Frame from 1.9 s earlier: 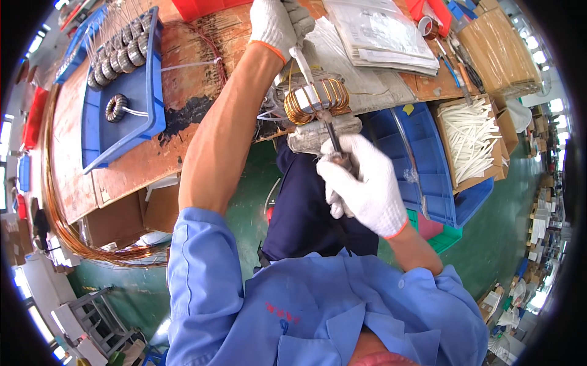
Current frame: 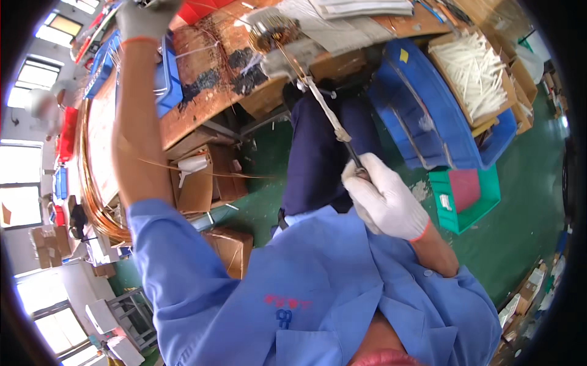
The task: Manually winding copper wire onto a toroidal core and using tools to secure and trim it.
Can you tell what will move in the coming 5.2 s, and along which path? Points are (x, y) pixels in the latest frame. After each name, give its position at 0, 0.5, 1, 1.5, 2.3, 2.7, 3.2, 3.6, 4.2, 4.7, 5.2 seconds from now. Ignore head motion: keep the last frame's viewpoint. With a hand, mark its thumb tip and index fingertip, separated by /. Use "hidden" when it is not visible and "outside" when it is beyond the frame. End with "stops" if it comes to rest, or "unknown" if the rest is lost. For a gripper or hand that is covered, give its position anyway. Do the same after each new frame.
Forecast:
tape-wrapped winding hook tool: (338, 128) (370, 247) (354, 316) (321, 119) (373, 229) (375, 267) (341, 160) (287, 52) (358, 321) (287, 53) (367, 281)
thick copper wire: (292, 62) (318, 198) (255, 243) (237, 10) (329, 166) (312, 209) (237, 10) (194, 130) (400, 158) (252, 18) (295, 170)
left hand: outside (309, 80)/(230, 64) (272, 72)/(224, 57) outside (251, 67)/(213, 29) (281, 63)/(236, 42) outside outside (295, 38)/outside outside (283, 38)/outside
right hand: (349, 180)/(350, 182) (383, 290)/(386, 281) (385, 329)/(384, 322) (340, 162)/(331, 173) (379, 275)/(381, 273) (390, 303)/(395, 294) (366, 209)/(360, 218) (296, 79)/(292, 96) (392, 331)/(387, 319) (292, 72)/(285, 91) (389, 311)/(388, 305)

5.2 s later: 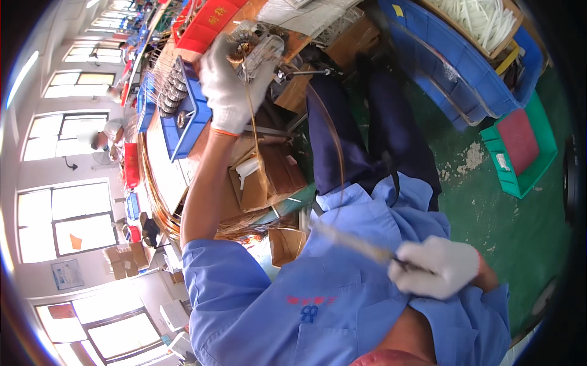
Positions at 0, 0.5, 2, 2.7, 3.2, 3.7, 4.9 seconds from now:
tape-wrapped winding hook tool: (371, 251) (253, 59) (349, 160) (259, 70) (403, 137) (346, 114) (266, 69)
thick copper wire: (256, 146) (235, 24) (289, 123) (240, 25) (354, 94) (290, 27) (247, 19)
left hand: (251, 51)/(216, 33) (196, 20)/(223, 12) (252, 63)/(241, 30) (206, 27)/(229, 33) (332, 48)/(311, 39) outside outside/(243, 11)
right hand: (397, 288)/(398, 281) (261, 79)/(261, 95) (375, 203)/(374, 224) (265, 94)/(263, 110) (425, 174)/(422, 188) (366, 135)/(371, 156) (284, 85)/(283, 101)

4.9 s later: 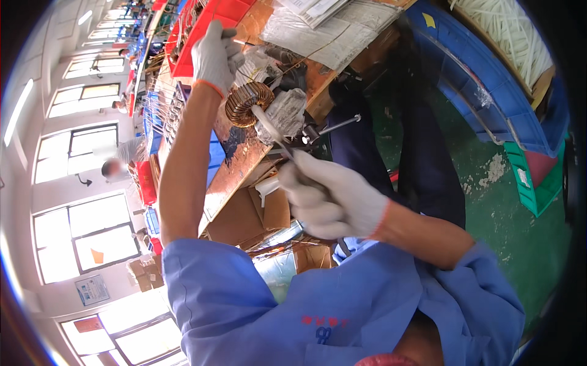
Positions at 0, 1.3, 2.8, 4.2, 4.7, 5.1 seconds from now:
tape-wrapped winding hook tool: (276, 136) (252, 129) (324, 182) (290, 36) stops
thick copper wire: (240, 42) (170, 67) (275, 139) (282, 173) stops
metal vise handle: (338, 125) (338, 125) (338, 125) (338, 123) (324, 125) (299, 148)
left hand: (217, 19)/(233, 31) (186, 68)/(201, 82) (236, 77)/(228, 56) (285, 101)/(285, 78) (284, 102)/(284, 79) (289, 106)/(284, 82)
right hand: (302, 154)/(303, 186) (270, 141)/(251, 167) (361, 207)/(361, 234) (347, 97)/(352, 116) (348, 104)/(364, 102) (330, 125)/(329, 96)

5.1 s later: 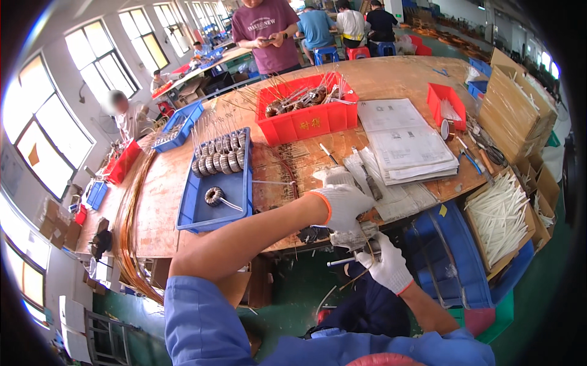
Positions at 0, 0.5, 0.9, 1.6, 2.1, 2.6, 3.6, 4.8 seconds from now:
copper-wound toroidal core: hidden hidden hidden hidden (325, 198) (317, 244) (351, 321) (348, 316)
thick copper wire: (360, 274) (360, 274) (360, 274) (367, 263) (373, 254) (381, 305) (399, 279) (400, 286)
metal vise handle: (347, 261) (330, 267) (331, 267) (363, 257) (369, 257) hidden hidden hidden
left hand: (356, 231)/(359, 213) (358, 232)/(359, 215) (359, 232)/(361, 218) (365, 234)/(364, 218) (331, 216)/(331, 186) (328, 259)/(324, 230) (365, 331)/(365, 311) (361, 323)/(360, 303)
right hand: (360, 256)/(369, 237) (344, 261)/(353, 244) (347, 258)/(342, 254) (350, 255)/(352, 256) (369, 257)/(379, 240) (356, 288)/(355, 281) (411, 266)/(394, 273) (425, 263)/(428, 268)

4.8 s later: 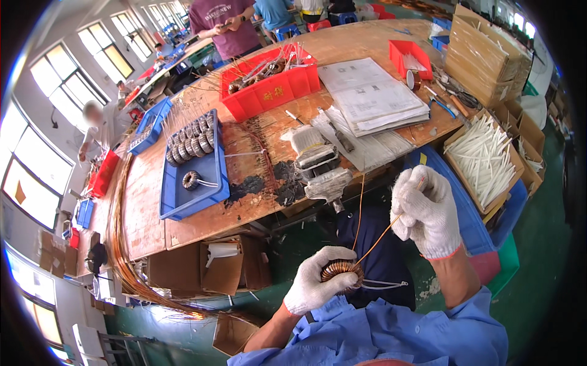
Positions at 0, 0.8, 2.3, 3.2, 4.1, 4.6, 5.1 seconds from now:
copper-wound toroidal core: (341, 274) (354, 261) (353, 252) (318, 161) (312, 160) stops
thick copper wire: (387, 230) (398, 216) (382, 205) (271, 150) (263, 199) (264, 209) (264, 209)
metal vise handle: hidden hidden hidden hidden (325, 221) (321, 210) (362, 193)
left hand: (355, 278)/(350, 257) (369, 267)/(365, 245) (368, 253)/(357, 227) (308, 164)/(310, 146) (307, 170)/(288, 154) (280, 210)/(271, 198) (269, 216)/(269, 223)
right hand: (405, 193)/(410, 200) (415, 185)/(399, 182) (421, 129)/(397, 145) (368, 201)/(359, 202) (326, 235)/(322, 219) (306, 226)/(293, 211) (386, 165)/(387, 155)

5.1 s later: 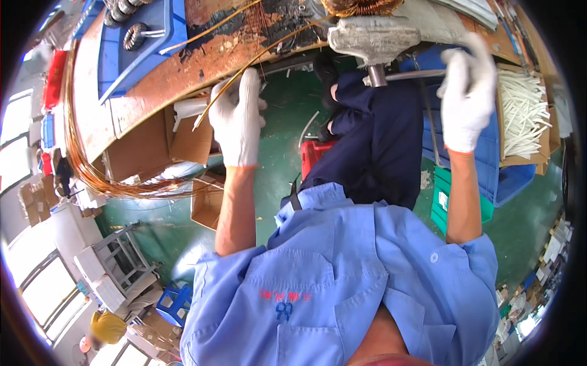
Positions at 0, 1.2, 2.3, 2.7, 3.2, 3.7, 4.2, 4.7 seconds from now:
thin reddish wire: hidden (394, 99) outside outside (390, 21) outside outside outside
left hand: (253, 70)/(251, 78) (409, 139)/(413, 134) outside (344, 26)/outside (321, 17)/outside (335, 28)/outside (337, 27)/outside (330, 41)/outside
right hand: (461, 57)/(464, 44) (400, 187)/(398, 173) (383, 46)/(380, 42) (372, 40)/(367, 37) (446, 51)/(440, 45) outside outside outside

